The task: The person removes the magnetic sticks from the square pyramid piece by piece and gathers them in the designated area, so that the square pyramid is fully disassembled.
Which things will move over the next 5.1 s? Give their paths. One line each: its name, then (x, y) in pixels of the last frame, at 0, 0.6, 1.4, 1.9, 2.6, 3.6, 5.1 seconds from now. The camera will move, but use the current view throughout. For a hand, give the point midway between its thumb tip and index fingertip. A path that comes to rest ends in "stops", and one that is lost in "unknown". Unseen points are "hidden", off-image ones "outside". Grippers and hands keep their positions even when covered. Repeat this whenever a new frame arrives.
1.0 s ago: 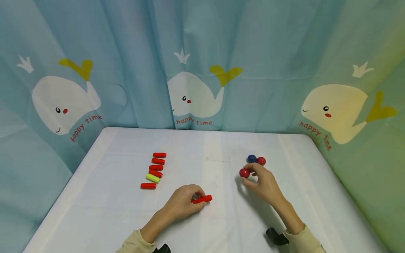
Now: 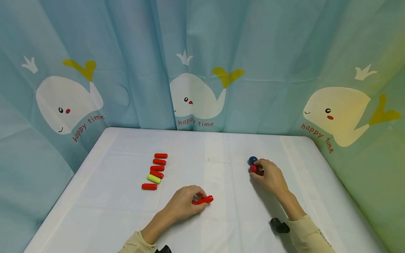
red magnetic stick: (206, 200) (211, 199) (213, 198) (202, 196) (198, 198) (201, 202) (148, 194)
red magnetic ball: hidden hidden (207, 200) (206, 200) (210, 201) (213, 201) (221, 196)
yellow-green magnetic stick: hidden hidden (218, 189) (210, 186) (212, 186) (217, 188) (226, 184)
left hand: (215, 203) (220, 197) (223, 201) (213, 198) (209, 201) (210, 205) (155, 197)
right hand: (262, 170) (256, 175) (228, 200) (214, 203) (216, 203) (220, 205) (230, 199)

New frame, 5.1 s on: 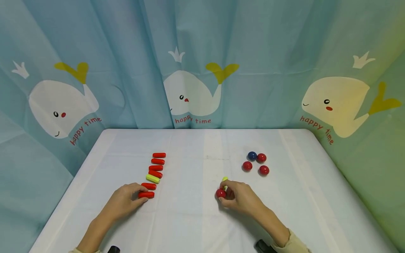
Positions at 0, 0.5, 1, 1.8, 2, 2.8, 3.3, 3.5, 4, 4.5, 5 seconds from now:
red magnetic ball: (220, 193) (221, 194) (220, 195) (220, 199) (218, 202) (217, 202) (218, 199) (219, 198) (220, 197) (214, 198) (218, 197)
yellow-green magnetic stick: (225, 181) (224, 181) (218, 182) (209, 190) (206, 193) (204, 197) stops
left hand: (154, 197) (151, 197) (153, 195) (199, 193) (206, 193) (211, 199) stops
right hand: (229, 196) (228, 196) (227, 198) (226, 202) (225, 204) (223, 205) (225, 202) (225, 202) (226, 201) (234, 199) (223, 201)

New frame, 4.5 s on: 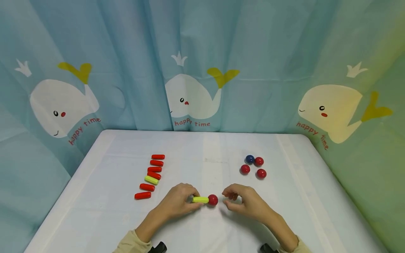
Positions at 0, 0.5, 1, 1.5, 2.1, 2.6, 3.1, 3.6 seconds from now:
red magnetic ball: (213, 200) (217, 199) (220, 199) (247, 184) (253, 176) stops
yellow-green magnetic stick: (201, 200) (203, 199) (206, 200) (188, 192) (188, 191) (188, 190) (179, 178) hidden
left hand: (209, 203) (211, 202) (213, 203) (196, 195) (196, 194) (196, 193) (187, 181) unknown
right hand: (232, 200) (222, 202) (225, 202) (253, 186) (259, 177) stops

